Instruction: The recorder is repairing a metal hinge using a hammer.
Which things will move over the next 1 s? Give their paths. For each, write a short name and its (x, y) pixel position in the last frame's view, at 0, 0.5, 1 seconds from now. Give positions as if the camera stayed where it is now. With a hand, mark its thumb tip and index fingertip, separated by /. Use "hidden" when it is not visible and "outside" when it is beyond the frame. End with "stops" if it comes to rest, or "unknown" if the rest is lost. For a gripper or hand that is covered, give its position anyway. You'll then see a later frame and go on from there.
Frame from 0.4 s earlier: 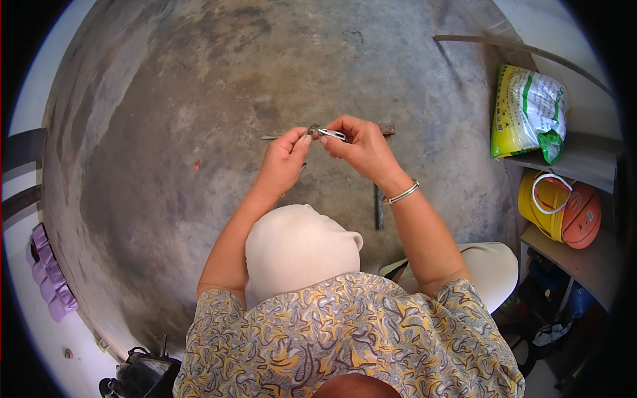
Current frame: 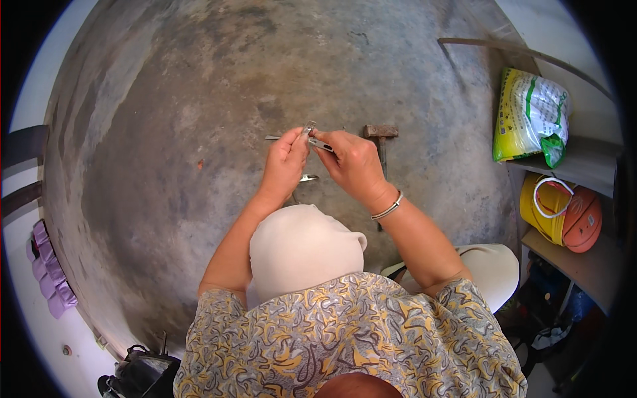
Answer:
small metal hinge with shiny slotted arm: (315, 138) (308, 135) (314, 125)
left hand: (306, 136)/(316, 134) (301, 132)/(309, 123) (307, 132)/(317, 120)
right hand: (322, 149)/(320, 137) (314, 152)/(315, 135) (327, 129)/(320, 124)

